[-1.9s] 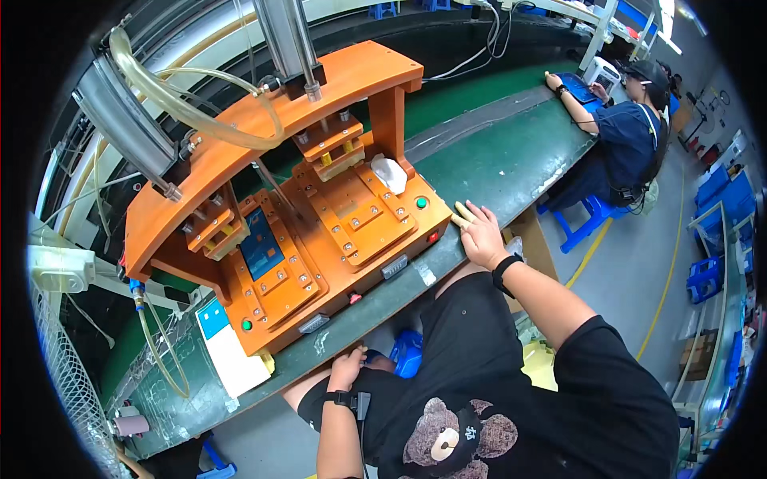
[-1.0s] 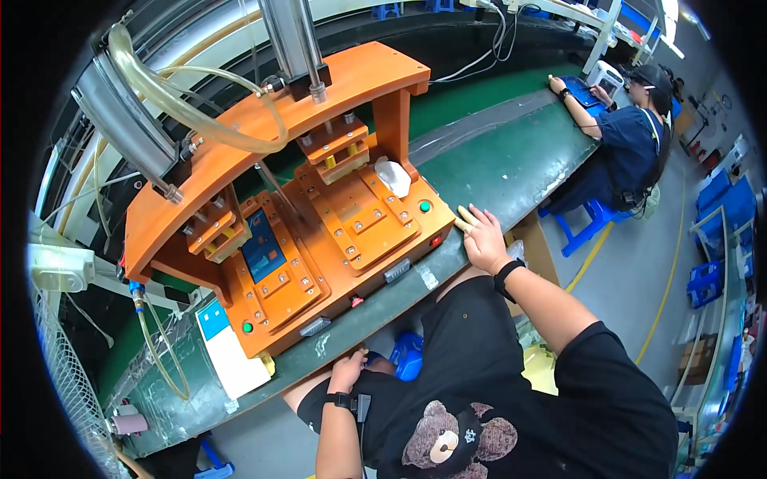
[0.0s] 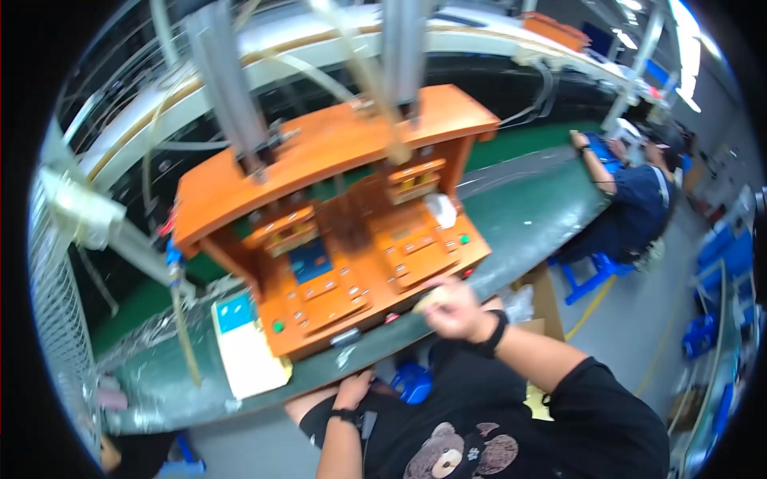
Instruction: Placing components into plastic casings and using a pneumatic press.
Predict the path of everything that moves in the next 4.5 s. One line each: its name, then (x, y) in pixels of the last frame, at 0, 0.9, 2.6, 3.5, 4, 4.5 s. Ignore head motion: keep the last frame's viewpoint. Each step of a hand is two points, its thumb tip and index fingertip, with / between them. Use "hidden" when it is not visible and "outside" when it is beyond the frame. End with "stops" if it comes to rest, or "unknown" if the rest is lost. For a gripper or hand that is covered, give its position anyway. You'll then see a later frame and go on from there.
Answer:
left hand: (368, 370)/(370, 374) (350, 370)/(354, 368) (349, 367)/(353, 364) (347, 368)/(352, 362) (346, 372)/(351, 370) (355, 391)/(359, 374)
right hand: (423, 312)/(423, 314) (369, 339)/(384, 338) (368, 334)/(380, 337) (331, 361)/(332, 359) (379, 338)/(388, 338) (441, 306)/(438, 299)

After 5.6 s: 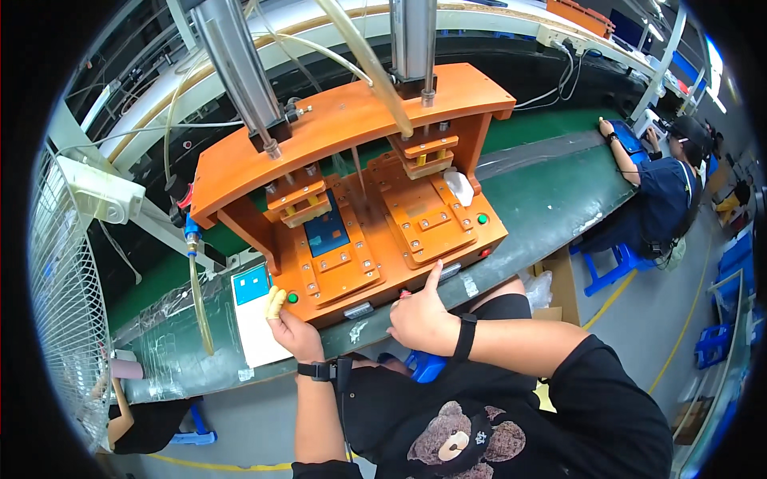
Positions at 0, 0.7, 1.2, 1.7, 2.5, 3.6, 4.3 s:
right hand: (394, 332)/(410, 312) (349, 354)/(357, 342) (358, 342)/(370, 334) (387, 343)/(404, 334) (369, 344)/(387, 332) (369, 345)/(385, 335) (387, 331)/(401, 324)

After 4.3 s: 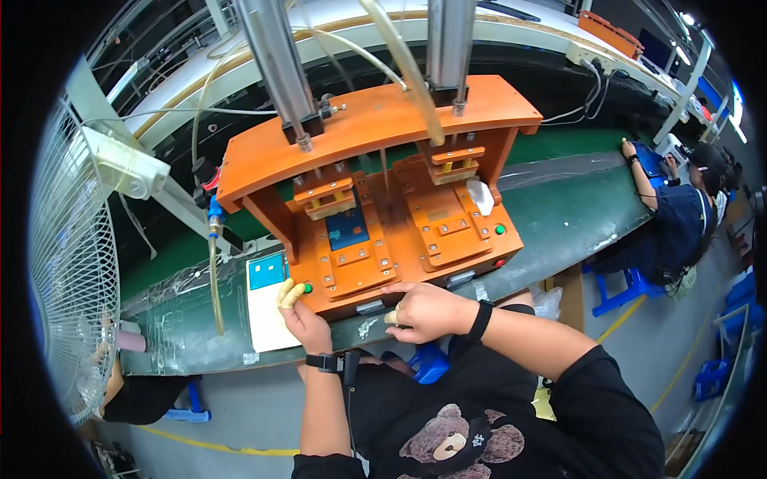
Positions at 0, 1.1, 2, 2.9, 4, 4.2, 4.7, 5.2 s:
left hand: (296, 298)/(302, 288) (283, 292)/(282, 281) (285, 295)/(286, 277) stops
right hand: (394, 331)/(408, 325) (497, 218)/(499, 209) (493, 225)/(486, 214) (491, 222)/(484, 213) (491, 222)/(484, 211) (492, 221)/(484, 212) stops

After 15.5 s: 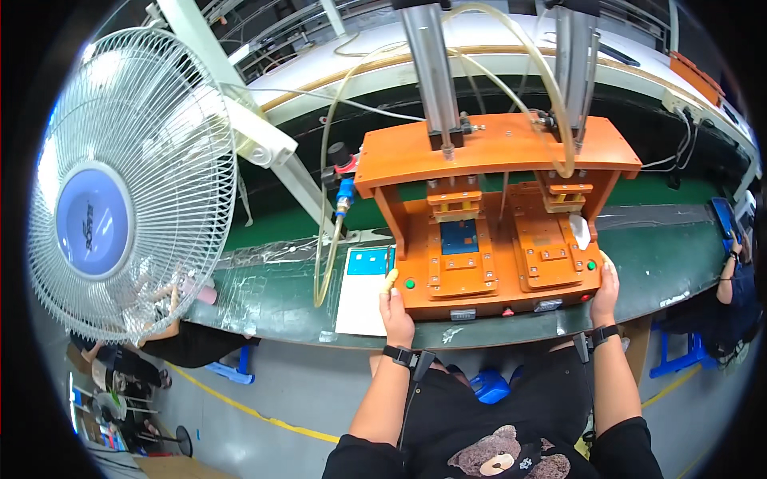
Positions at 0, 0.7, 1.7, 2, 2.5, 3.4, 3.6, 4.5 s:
black plastic casing: (671, 181) (671, 181) (671, 181) (671, 181) (671, 181) (650, 161) (661, 177) (636, 301)
left hand: (393, 289)/(396, 275) (380, 330)/(380, 323) (388, 293)/(380, 280) (385, 300)/(379, 290) (425, 286)/(406, 270) (391, 305)/(388, 294) (392, 305)/(375, 306) (418, 325)/(396, 309)
right hand: (607, 263)/(598, 252) (610, 259)/(600, 247) (588, 271)/(587, 259) (613, 240)/(609, 238) (647, 200)/(658, 193) (642, 183)/(647, 179) (663, 204)/(671, 196) (621, 360)/(613, 344)

